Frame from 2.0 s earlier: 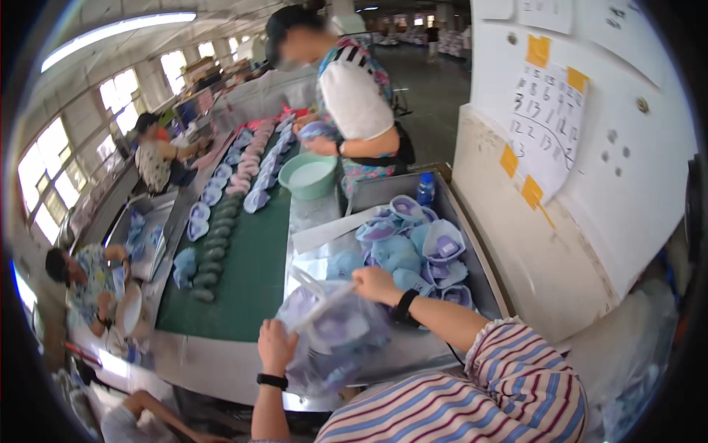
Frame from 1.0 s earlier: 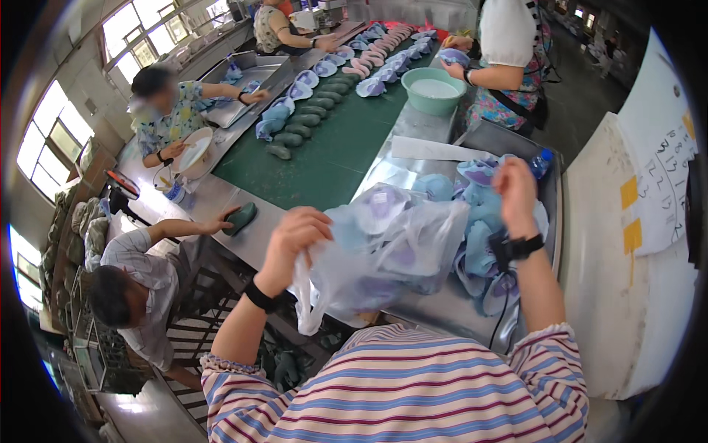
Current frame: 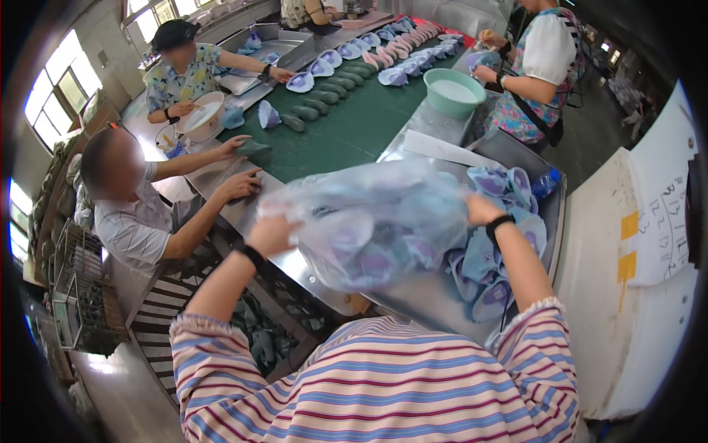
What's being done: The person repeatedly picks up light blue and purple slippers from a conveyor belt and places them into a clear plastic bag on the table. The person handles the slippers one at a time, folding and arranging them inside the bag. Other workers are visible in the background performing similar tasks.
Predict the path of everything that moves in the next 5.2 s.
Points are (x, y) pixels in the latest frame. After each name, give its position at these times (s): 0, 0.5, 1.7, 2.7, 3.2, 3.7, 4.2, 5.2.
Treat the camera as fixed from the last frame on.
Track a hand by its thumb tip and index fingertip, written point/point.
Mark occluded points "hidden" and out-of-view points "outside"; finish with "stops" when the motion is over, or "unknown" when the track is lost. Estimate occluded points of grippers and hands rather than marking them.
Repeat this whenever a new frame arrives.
clear plastic bag: (371, 225) (391, 250) (399, 236) (386, 250) (387, 242) (411, 243) (416, 248) (384, 239)
blue and purple slipper upper: hidden hidden hidden (353, 175) (368, 122) (374, 108) (366, 110) (416, 115)
left hand: (293, 250)/(296, 231) (326, 341)/(343, 313) (348, 224)/(358, 201) (325, 181)/(326, 161) (357, 180)/(351, 162) (372, 140)/(370, 125) (362, 125)/(358, 125) (357, 275)/(362, 264)
right hand: (469, 216)/(464, 204) (491, 248)/(488, 230) (454, 191)/(461, 180) (456, 185)/(458, 182) (445, 267)/(446, 243) (452, 284)/(455, 265) (452, 297)/(456, 278) (443, 232)/(448, 220)

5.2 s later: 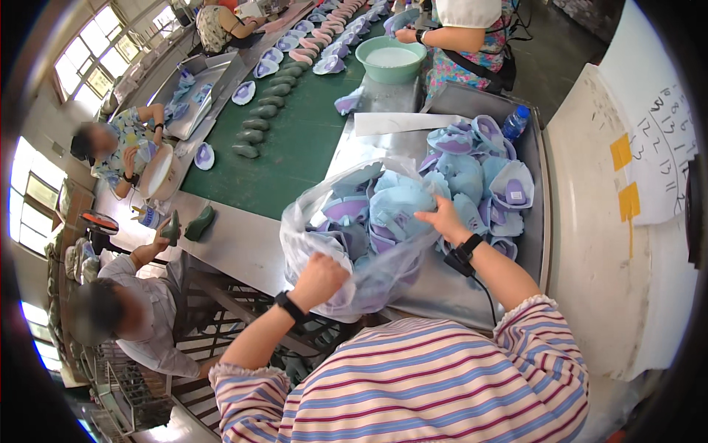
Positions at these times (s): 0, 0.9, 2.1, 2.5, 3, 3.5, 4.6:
blue and purple slipper upper: hidden (330, 208) (322, 129) (274, 132) stops
blue and purple slipper upper: (400, 208) (456, 248) (352, 131) (332, 141) stops
blue and purple slipper upper: hidden hidden hidden hidden (355, 192) (330, 201) (348, 232)
blue and purple slipper upper: hidden hidden hidden hidden (386, 172) (387, 192) (349, 236)
left hand: (342, 287)/(343, 275) (319, 230)/(328, 220) (365, 267)/(363, 239) (361, 208)/(359, 178) (346, 201)/(344, 198) (307, 220)/(321, 208) (348, 213)/(362, 215)
right hand: (416, 213)/(419, 197) (467, 216)/(449, 190) (369, 111)/(372, 112) (396, 221)/(386, 211) (402, 203)/(401, 193) (437, 171)/(419, 161) (400, 205)/(396, 195)

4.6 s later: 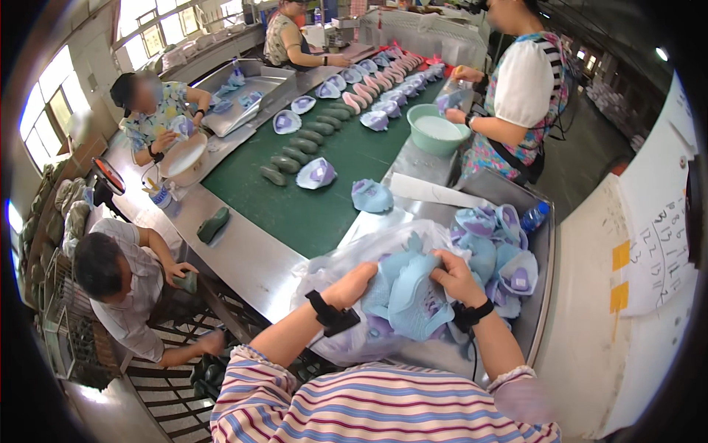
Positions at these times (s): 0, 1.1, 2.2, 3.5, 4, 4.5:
clear plastic bag: (371, 293) (371, 293) (368, 305) (369, 312) stops
blue and purple slipper upper: (384, 286) (228, 170) (230, 180) stops
blue and purple slipper upper: (420, 293) (235, 151) (292, 188) stops
blue and purple slipper upper: hidden hidden hidden (348, 256) (363, 254) (274, 211)
left hand: (382, 268)/(390, 272) (241, 170)/(241, 167) (368, 369)/(376, 352) (352, 299)/(354, 275) (334, 268)/(345, 255) (266, 219)/(265, 210)
right hand: (428, 272)/(426, 262) (408, 314)/(404, 308) (380, 293)/(385, 287) (466, 282)/(471, 264) (473, 274)/(469, 246) (432, 315)/(424, 299)

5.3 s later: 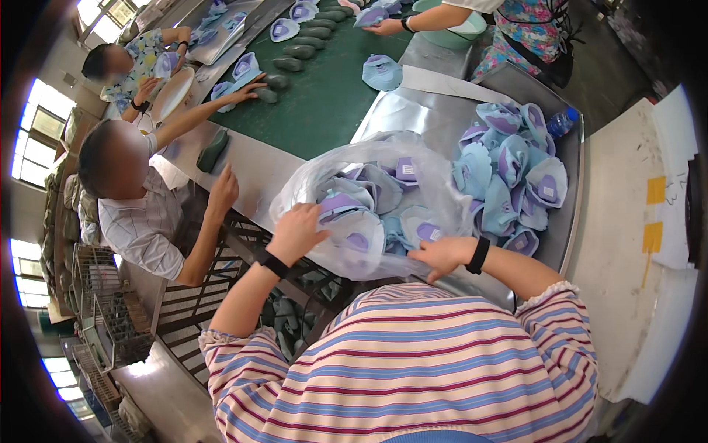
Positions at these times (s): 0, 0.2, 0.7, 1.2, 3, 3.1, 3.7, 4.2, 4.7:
clear plastic bag: (371, 208) (376, 208) (385, 213) (381, 219) stops
blue and purple slipper upper: hidden hidden (370, 193) (395, 187) (374, 170) (377, 171) (401, 195) (378, 168) (401, 174)
blue and purple slipper upper: hidden hidden hidden (424, 218) (545, 157) (543, 159) (549, 173) hidden hidden
blue and purple slipper upper: hidden hidden hidden hidden hidden hidden (437, 166) (449, 171) (443, 221)
left hand: (332, 232)/(327, 204) (357, 231)/(370, 192) (351, 225)/(366, 211) (374, 219)/(377, 221) (358, 184)/(359, 168) (359, 184)/(361, 168) (427, 255)/(418, 188) (337, 184)/(364, 171) (361, 177)/(388, 174)
right hand: (427, 278)/(417, 257) (395, 269)/(389, 249) (413, 284)/(402, 266) (441, 193)/(426, 161) (561, 158)/(567, 155) (569, 160)/(581, 159) (453, 175)/(435, 167) (474, 180)/(447, 166) (465, 210)/(448, 171)

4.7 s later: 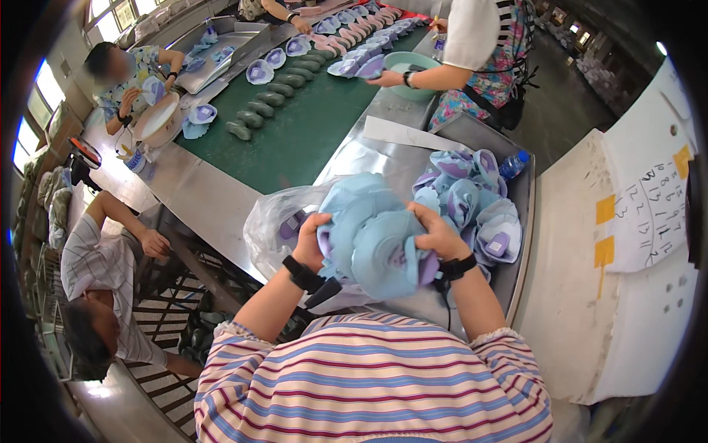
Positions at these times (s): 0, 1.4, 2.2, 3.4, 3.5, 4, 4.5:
blue and purple slipper upper: (354, 213) (343, 191) (274, 150) (215, 109) stops
blue and purple slipper upper: (392, 255) (375, 224) (334, 161) stops
blue and purple slipper upper: hidden hidden hidden hidden hidden (319, 232) (359, 234)
left hand: (319, 214)/(342, 213) (334, 174)/(331, 169) (261, 175)/(268, 165) (251, 122)/(252, 112) (293, 181)/(299, 166) (292, 252)/(297, 230) (272, 226)/(264, 214)
right hand: (411, 243)/(396, 210) (396, 219)/(394, 197) (304, 238)/(288, 224) (356, 237)/(353, 237) (354, 238)/(350, 237) (331, 230)/(328, 220) (387, 225)/(383, 223)

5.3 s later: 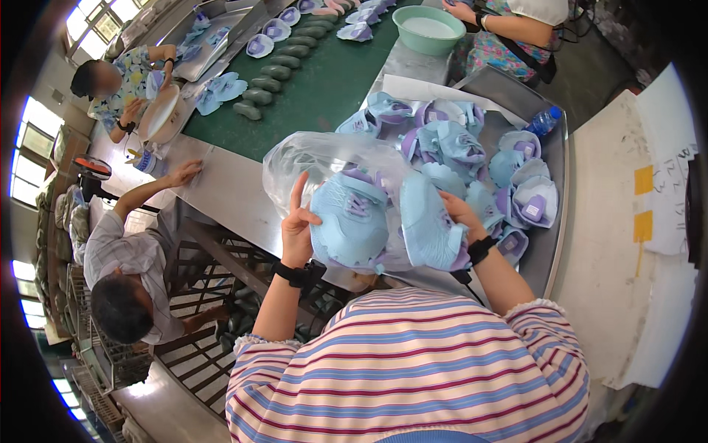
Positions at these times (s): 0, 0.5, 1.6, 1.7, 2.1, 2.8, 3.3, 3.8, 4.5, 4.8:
clear plastic bag: (332, 188) (332, 188) (332, 188) (332, 188) (332, 188) (332, 188) (332, 188) (348, 193) (360, 197) (352, 198)
blue and purple slipper upper: (431, 224) (414, 217) (469, 190) (463, 197) (487, 172) (404, 198) (232, 69) (238, 62) stops
blue and purple slipper upper: (350, 219) (342, 229) (349, 159) (358, 159) (371, 140) (379, 183) (199, 72) (229, 82) stops
blue and purple slipper upper: hidden hidden hidden hidden hidden hidden (371, 184) (385, 185) (374, 207) (383, 193)
left hand: (329, 220)/(321, 228) (327, 191)/(354, 184) (310, 204)/(330, 174) (320, 205)/(341, 171) (359, 184)/(362, 153) (370, 188)/(380, 180) (213, 83)/(202, 86) (370, 204)/(367, 177) (355, 198)/(355, 191) (363, 199)/(358, 197)
right hand: (437, 200)/(423, 192) (433, 184)/(420, 181) (467, 192)/(452, 177) (467, 199)/(449, 189) (506, 182)/(490, 170) (425, 177)/(418, 180) (408, 196)/(404, 196) (416, 174)/(419, 154) (411, 160)/(412, 146) (405, 187)/(387, 188)

